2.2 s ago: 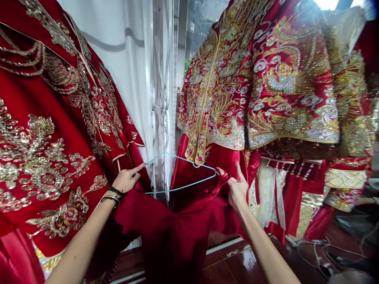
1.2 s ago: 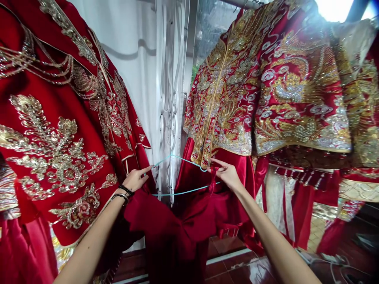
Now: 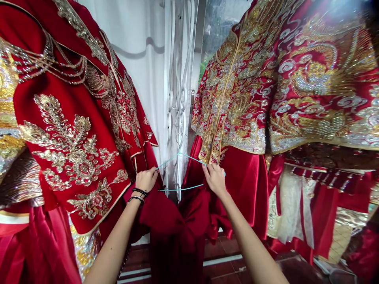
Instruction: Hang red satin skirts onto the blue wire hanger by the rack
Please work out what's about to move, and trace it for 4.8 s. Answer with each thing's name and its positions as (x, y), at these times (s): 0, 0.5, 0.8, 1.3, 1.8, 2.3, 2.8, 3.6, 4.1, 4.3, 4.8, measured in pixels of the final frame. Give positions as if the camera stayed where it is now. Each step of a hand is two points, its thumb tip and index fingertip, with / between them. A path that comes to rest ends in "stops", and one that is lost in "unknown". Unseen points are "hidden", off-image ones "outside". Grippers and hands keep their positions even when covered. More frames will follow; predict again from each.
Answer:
dark red satin garment: (178, 233) (178, 228) (180, 230) (181, 237) (181, 246) (183, 242) (182, 241) (183, 243) (185, 237) (186, 235) (179, 236)
right hand: (204, 167)/(204, 169) (206, 168)/(205, 170) (206, 169)/(205, 171) (206, 169)/(206, 170) (209, 169)/(206, 167) (226, 174)/(229, 173) (220, 178)/(225, 177) (230, 171)/(231, 172) (220, 160)/(222, 160) (214, 158)/(216, 158) (204, 162)/(206, 163)

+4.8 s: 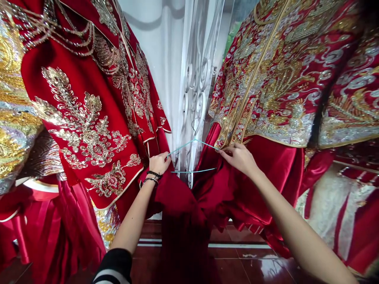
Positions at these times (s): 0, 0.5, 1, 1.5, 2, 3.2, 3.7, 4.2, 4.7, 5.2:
left hand: (169, 156)/(169, 157) (169, 156)/(166, 152) (166, 162)/(160, 168) (169, 146)/(164, 154) (187, 204)/(187, 185) (169, 191)/(173, 186) (174, 182)/(175, 179) (178, 184)/(177, 175) (163, 161)/(158, 162) (168, 159)/(164, 164)
right hand: (221, 151)/(222, 152) (215, 154)/(215, 154) (219, 160)/(221, 166) (213, 153)/(216, 160) (204, 200)/(197, 187) (203, 190)/(197, 188) (207, 185)/(203, 182) (209, 187)/(204, 178) (224, 159)/(228, 162) (215, 159)/(219, 164)

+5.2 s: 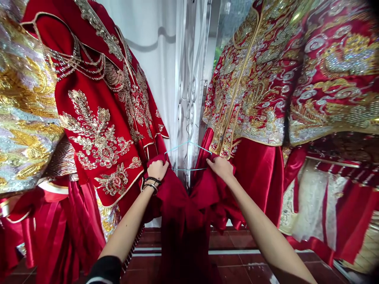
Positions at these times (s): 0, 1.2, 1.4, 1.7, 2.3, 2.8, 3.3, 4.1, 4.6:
light blue wire hanger: (189, 156) (189, 155) (189, 156) (189, 157) (189, 160) (190, 161) (190, 157) (189, 163) (185, 189)
dark red satin garment: (186, 222) (187, 221) (186, 223) (188, 224) (189, 220) (189, 224) (192, 213) (198, 215) (196, 231)
left hand: (167, 162)/(163, 167) (169, 161)/(168, 166) (168, 163)/(167, 167) (169, 161)/(164, 165) (160, 165)/(157, 162) (168, 163)/(159, 163) (169, 153)/(166, 154) (172, 163)/(168, 165) (165, 188)/(158, 194)
right hand: (209, 160)/(213, 165) (207, 158)/(211, 164) (207, 159)/(212, 165) (208, 160)/(216, 163) (218, 161)/(219, 155) (212, 160)/(220, 156) (216, 154)/(222, 150) (215, 149)/(216, 144) (219, 177)/(216, 166)

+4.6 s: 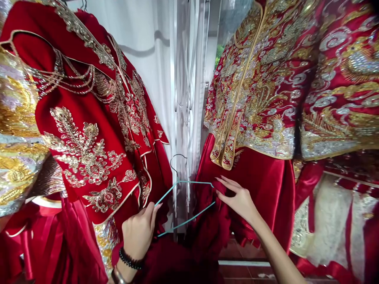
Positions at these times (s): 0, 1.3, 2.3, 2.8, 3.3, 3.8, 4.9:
light blue wire hanger: (181, 205) (173, 240) (158, 233) (190, 197) (202, 171) stops
dark red satin garment: (189, 259) (198, 266) (207, 268) (214, 264) (212, 251) (206, 248) (193, 245)
left hand: (157, 207)/(151, 212) (141, 250)/(136, 252) (119, 249)/(125, 251) (160, 198)/(162, 205) (180, 169)/(177, 181) (178, 179)/(176, 179) (172, 188)/(173, 180)
right hand: (218, 192)/(216, 178) (222, 219)/(215, 220) (241, 221)/(237, 224) (234, 222)/(225, 218) (242, 227)/(237, 228) (239, 233)/(234, 233) (222, 216)/(218, 209)

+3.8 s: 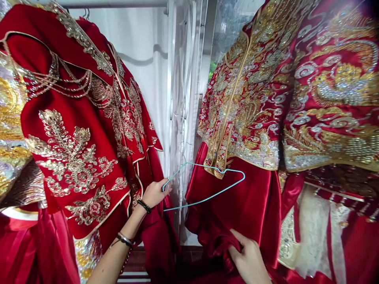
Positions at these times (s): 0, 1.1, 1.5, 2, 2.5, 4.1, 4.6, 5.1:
light blue wire hanger: (195, 184) (194, 181) (191, 181) (186, 179) (189, 181) (180, 183) stops
dark red satin garment: (198, 264) (185, 261) (184, 258) (184, 259) (178, 265) outside outside outside
left hand: (171, 188)/(169, 188) (164, 198)/(166, 189) (157, 190)/(159, 187) (154, 191)/(158, 185) (154, 191)/(154, 190) outside unknown
right hand: (231, 246)/(226, 247) (215, 228)/(210, 220) (211, 215)/(203, 195) (232, 214)/(226, 207) (192, 200)/(175, 183) unknown

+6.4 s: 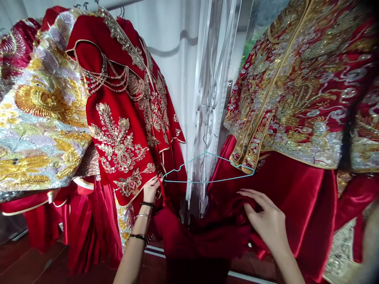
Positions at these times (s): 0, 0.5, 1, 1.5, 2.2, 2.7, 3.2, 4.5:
dark red satin garment: (201, 248) (200, 233) (202, 229) (203, 234) (201, 239) (201, 237) (197, 237) (200, 248)
left hand: (164, 180)/(162, 175) (176, 172)/(175, 169) (179, 169)/(178, 170) (181, 173)/(178, 175) (168, 206)/(162, 211) (158, 225)/(162, 220) (160, 177)/(162, 184) (174, 168)/(176, 168)
right hand: (249, 203)/(240, 194) (241, 183)/(235, 180) (241, 178)/(234, 175) (233, 174)/(229, 158) (233, 174)/(229, 159) (233, 173)/(230, 158) (231, 173)/(228, 159) (230, 175)/(229, 160)

